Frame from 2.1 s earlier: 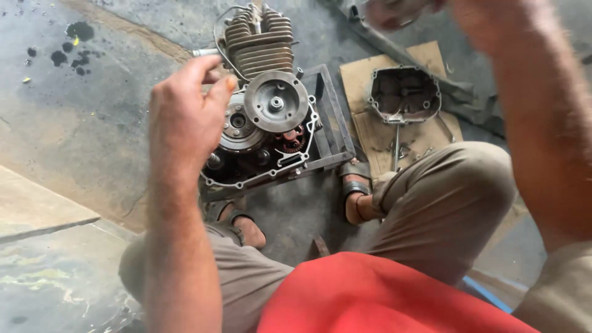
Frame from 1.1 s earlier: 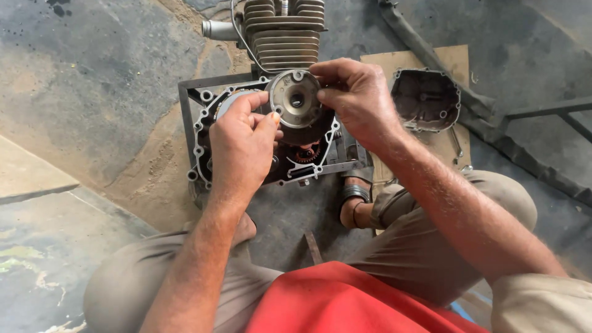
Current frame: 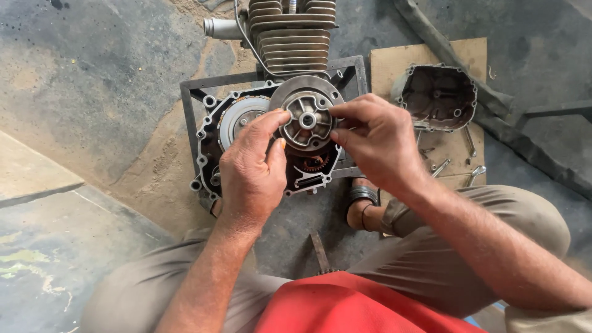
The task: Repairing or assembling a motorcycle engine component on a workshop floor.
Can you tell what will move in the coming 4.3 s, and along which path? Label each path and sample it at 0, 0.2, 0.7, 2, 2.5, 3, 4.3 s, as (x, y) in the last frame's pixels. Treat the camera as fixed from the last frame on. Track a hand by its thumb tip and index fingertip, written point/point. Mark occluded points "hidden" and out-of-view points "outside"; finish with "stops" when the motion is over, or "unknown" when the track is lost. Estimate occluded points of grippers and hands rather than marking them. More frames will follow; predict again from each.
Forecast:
left hand: (282, 140)/(283, 112) (282, 139)/(286, 112) (287, 141)/(287, 115) (313, 154)/(269, 96) (311, 162)/(271, 108) (311, 175)/(287, 126) (302, 166)/(285, 133)
right hand: (333, 134)/(331, 110) (332, 137)/(327, 109) (332, 131)/(325, 113) (338, 144)/(336, 115) (342, 149)/(337, 119) (357, 152)/(353, 115) (331, 134)/(332, 109)

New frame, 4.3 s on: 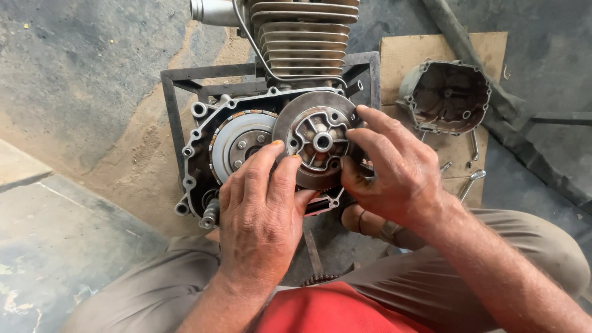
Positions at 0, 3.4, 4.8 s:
round ribbed metal cover plate: (322, 142) (300, 130) (300, 130)
left hand: (311, 194)/(295, 157) (263, 155)/(258, 144) (282, 208)/(295, 197)
right hand: (349, 156)/(355, 130) (491, 163)/(493, 157) (306, 266)/(302, 262)

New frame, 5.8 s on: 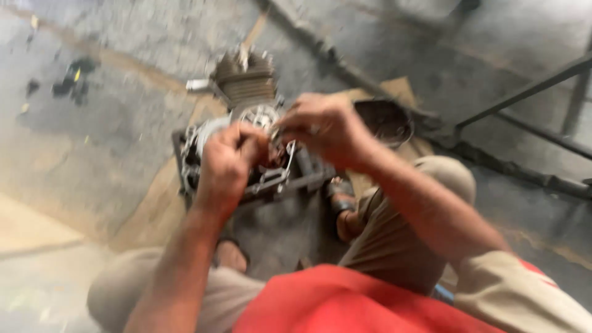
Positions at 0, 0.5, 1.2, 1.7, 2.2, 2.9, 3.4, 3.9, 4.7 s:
small metal screw: (275, 135) (277, 113) (272, 121) (269, 121) (270, 119) (272, 116) hidden hidden hidden
left hand: (260, 134)/(265, 142) (178, 120)/(175, 126) (198, 121)/(189, 127) (210, 128)/(199, 132) (212, 131)/(203, 133) (221, 131)/(210, 134) (220, 132)/(209, 132) (220, 133)/(209, 134) (216, 140)/(205, 137)
right hand: (284, 132)/(279, 125) (280, 114)/(276, 109) (278, 123)/(270, 121) (283, 119)/(267, 124) (284, 110)/(284, 121) (273, 118)/(282, 116) (279, 117)/(276, 124) (279, 116)/(278, 124) (274, 144)/(271, 135)

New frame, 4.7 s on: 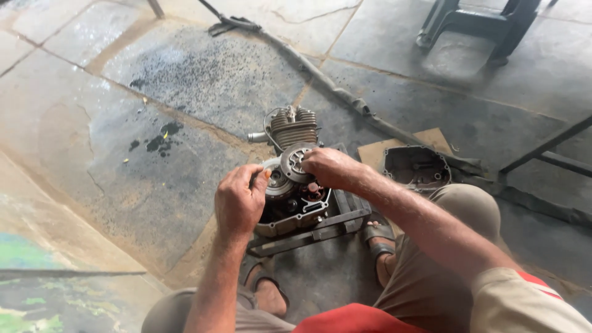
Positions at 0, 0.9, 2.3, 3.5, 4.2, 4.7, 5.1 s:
left hand: (268, 171)/(260, 168) (264, 169)/(255, 166) (277, 189)/(264, 179) (292, 192)/(290, 165) (277, 199)/(277, 175) (249, 223)/(247, 209) (251, 227)/(250, 214)
right hand: (312, 180)/(311, 172) (309, 170)/(316, 167) (314, 169)/(322, 165) (315, 179)/(322, 162) (481, 178)/(486, 184) (438, 242)/(439, 239) (428, 234)/(429, 223)

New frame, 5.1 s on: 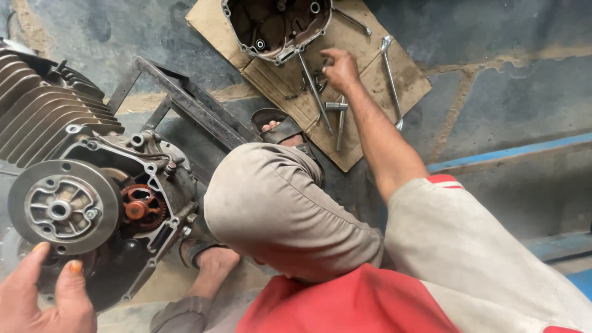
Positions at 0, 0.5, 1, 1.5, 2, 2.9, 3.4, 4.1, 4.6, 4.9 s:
small metal screw: hidden hidden hidden hidden outside (23, 192) (21, 191) hidden hidden hidden
left hand: (71, 276)/(47, 268) (66, 278)/(42, 270) (70, 276)/(41, 268) (56, 280)/(14, 264) (63, 288)/(18, 274) (64, 274)/(23, 264) (67, 269)/(28, 258) (71, 270)/(37, 254) (61, 275)/(32, 254) (69, 276)/(36, 258)
right hand: (325, 68)/(322, 52) (321, 77)/(319, 70) (317, 78)/(318, 76) (335, 65)/(340, 64) outside (21, 188)/outside (19, 186)/(11, 190) (36, 182)/(59, 171) (6, 211)/(22, 182) (43, 167)/(54, 158)

